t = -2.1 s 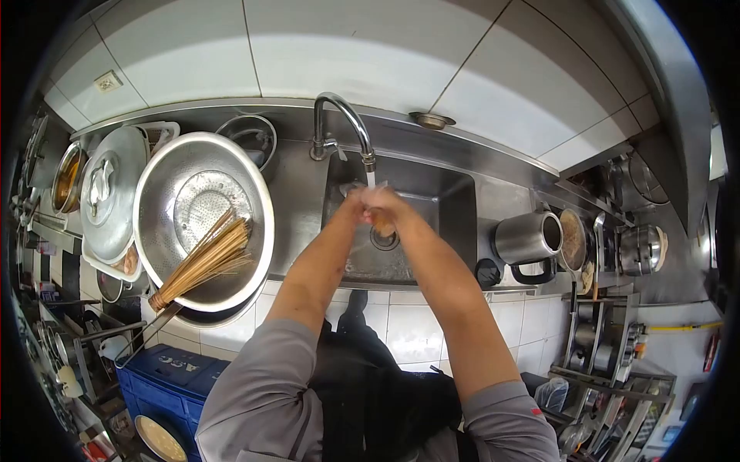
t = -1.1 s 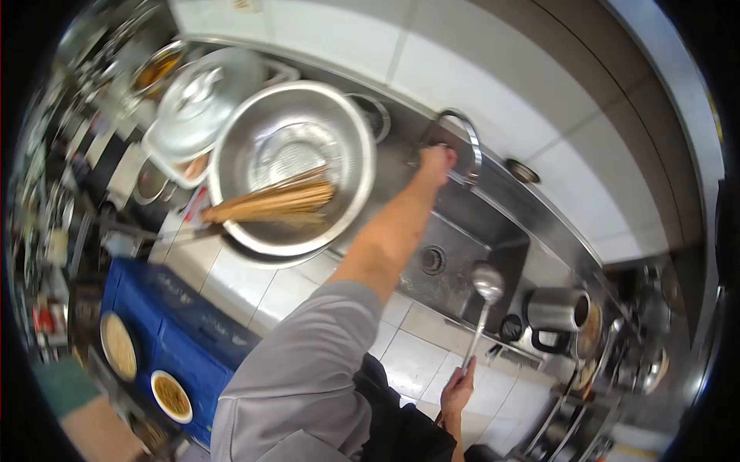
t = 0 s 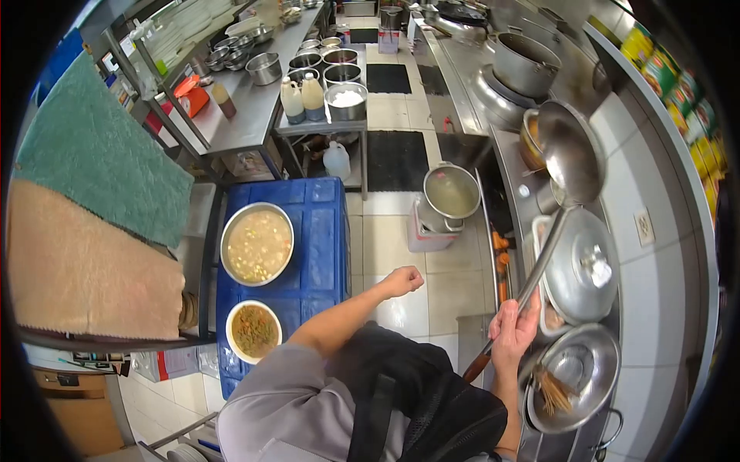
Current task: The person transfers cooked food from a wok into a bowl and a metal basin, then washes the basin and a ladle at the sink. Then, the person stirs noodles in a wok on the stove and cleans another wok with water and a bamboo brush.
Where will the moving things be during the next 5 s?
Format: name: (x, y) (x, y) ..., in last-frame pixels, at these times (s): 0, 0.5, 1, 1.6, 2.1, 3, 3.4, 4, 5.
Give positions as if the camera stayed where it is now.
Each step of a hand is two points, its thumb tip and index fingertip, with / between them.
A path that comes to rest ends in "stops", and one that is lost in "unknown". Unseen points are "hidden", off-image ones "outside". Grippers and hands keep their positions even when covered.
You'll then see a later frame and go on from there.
steel ladle with wooden handle: (552, 237) (466, 92) (440, 61) (462, 18) (495, 37) outside (457, 2) outside outside
left hand: (422, 280)/(417, 284) (382, 182)/(380, 187) (415, 87)/(414, 90) (396, 32)/(395, 35) (410, 12)/(409, 14) (436, 4)/(434, 7) (435, 3)/(433, 6) (375, 17)/(373, 17) (357, 1)/(356, 2)
right hand: (510, 304)/(531, 282) (464, 130)/(473, 122) (441, 88)/(446, 87) (455, 29)/(456, 31) (490, 40)/(489, 41) outside (443, 1)/(448, 4) outside outside

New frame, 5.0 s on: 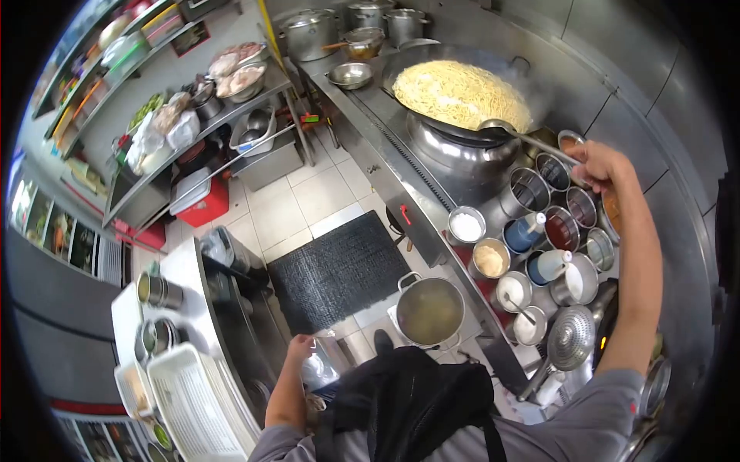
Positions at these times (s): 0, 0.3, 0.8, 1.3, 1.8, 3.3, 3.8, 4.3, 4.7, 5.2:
steel ladle with wooden handle: (535, 143) (494, 110) (469, 86) (459, 74) (437, 83) (463, 48) (467, 65) (421, 71) (410, 49) (463, 55)
batch of yellow noodles: (460, 96) (459, 96) (461, 106) (459, 113) (447, 98) (464, 104) (454, 102) (433, 81) (436, 78) (453, 93)
left hand: (312, 336)/(312, 339) (285, 321)/(288, 322) (333, 200)/(334, 203) (356, 182)/(356, 186) (376, 190)/(374, 191) (341, 200)/(341, 203) (319, 199)/(318, 205) (365, 88)/(368, 81) (382, 87)/(383, 83) (384, 85)/(385, 79)
right hand: (579, 174)/(567, 158) (521, 125)/(515, 120) (477, 96)/(480, 95) (464, 81)/(465, 84) (444, 96)/(450, 90) (459, 44)/(461, 50) (490, 56)/(487, 64) (444, 62)/(440, 72) (433, 28)/(430, 42) (481, 51)/(478, 59)

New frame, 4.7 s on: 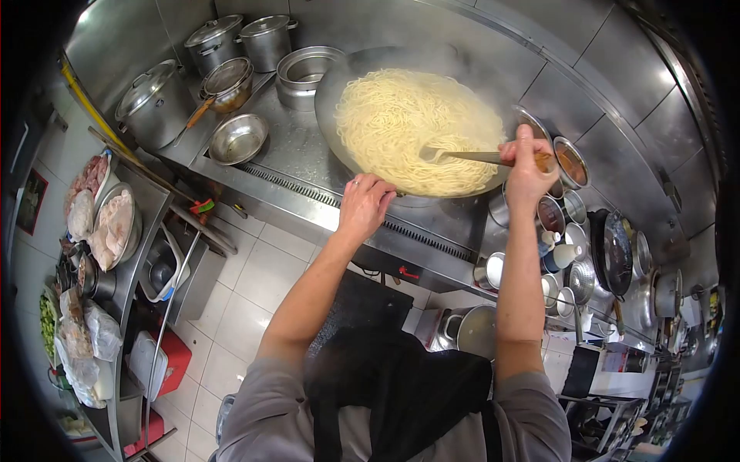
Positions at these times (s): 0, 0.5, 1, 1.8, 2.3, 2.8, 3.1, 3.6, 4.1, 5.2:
steel ladle with wooden handle: (476, 156) (463, 101) (447, 100) (485, 182) (480, 144) (456, 85) (435, 90) (444, 158) (457, 172) (480, 129)
batch of yellow noodles: (419, 132) (412, 115) (403, 130) (414, 138) (420, 124) (410, 118) (410, 129) (410, 136) (400, 129) (425, 137)
right hand: (523, 129)/(516, 149) (493, 96)/(489, 106) (491, 91)/(487, 100) (552, 184)/(551, 196) (511, 152)/(509, 160) (489, 81)/(486, 87) (476, 79)/(472, 87) (499, 162)/(495, 172) (513, 182)/(509, 194) (500, 127)/(499, 137)

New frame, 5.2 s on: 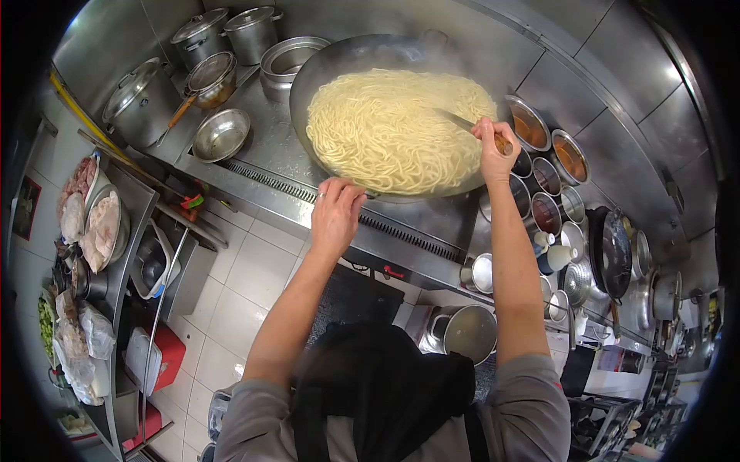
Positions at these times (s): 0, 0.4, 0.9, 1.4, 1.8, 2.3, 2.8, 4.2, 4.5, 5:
steel ladle with wooden handle: (461, 122) (453, 176) (455, 159) (459, 95) (417, 93) (429, 172) (473, 199) (460, 103) (473, 139) (457, 152)
batch of yellow noodles: (399, 132) (397, 123) (394, 125) (390, 124) (384, 130) (404, 122) (385, 125) (397, 130) (400, 127) (391, 123)
right hand: (485, 120)/(483, 131) (494, 184)/(491, 195) (499, 161)/(496, 171) (495, 95)/(490, 103) (474, 83)/(472, 93) (498, 169)/(493, 185) (552, 208)/(545, 222) (471, 98)/(473, 109) (509, 129)/(506, 142) (526, 176)/(520, 160)

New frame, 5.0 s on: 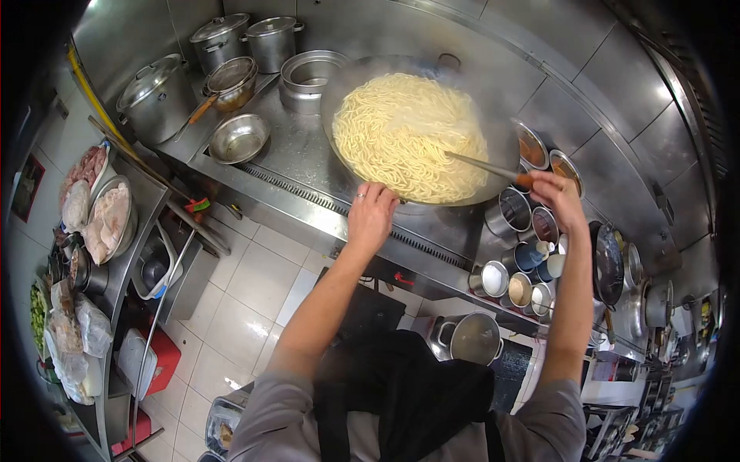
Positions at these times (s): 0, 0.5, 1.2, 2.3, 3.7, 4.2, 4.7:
steel ladle with wooden handle: (481, 165) (478, 154) (488, 26) (585, 265) (650, 316) (650, 290) (661, 299)
batch of yellow noodles: (408, 139) (414, 134) (420, 128) stops
left hand: (394, 202)/(395, 196) (394, 201)/(393, 195) (394, 204)/(392, 198) (413, 215)/(416, 202) (638, 317)/(639, 313) (638, 296)/(639, 294) (627, 276)/(624, 271)
right hand: (537, 186)/(532, 173) (508, 188)/(512, 194) (546, 72)/(530, 55) (543, 319)/(541, 317) (641, 327)/(642, 325) (646, 296)/(647, 299) (663, 314)/(660, 311)

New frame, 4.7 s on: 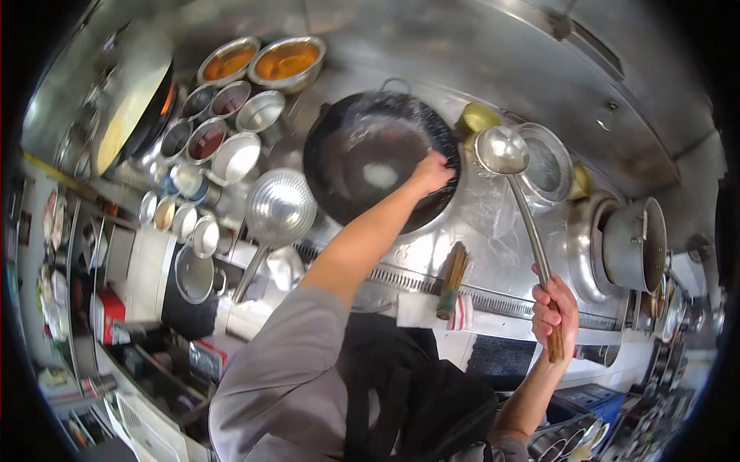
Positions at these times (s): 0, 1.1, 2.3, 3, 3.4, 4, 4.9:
steel ladle with wooden handle: (528, 225) (484, 273) stops
bamboo wok brush with green handle: (452, 281) (453, 272) (437, 165) (379, 215) (323, 152) (412, 196) (338, 161)
small folded white cloth: (284, 267) (286, 261) (354, 239) (350, 237) (353, 237) (347, 237) (344, 235)
left hand: (451, 172)/(444, 164) (290, 265)/(276, 252) (365, 242)/(365, 234) (356, 237)/(358, 235) (362, 241)/(359, 239) (354, 237)/(355, 235) (350, 235)/(352, 231)
right hand: (554, 281)/(541, 268) (440, 293)/(457, 287) (439, 184)/(449, 165) (390, 218)/(392, 211) (320, 156)/(324, 159) (416, 207)/(422, 191) (338, 176)/(352, 169)

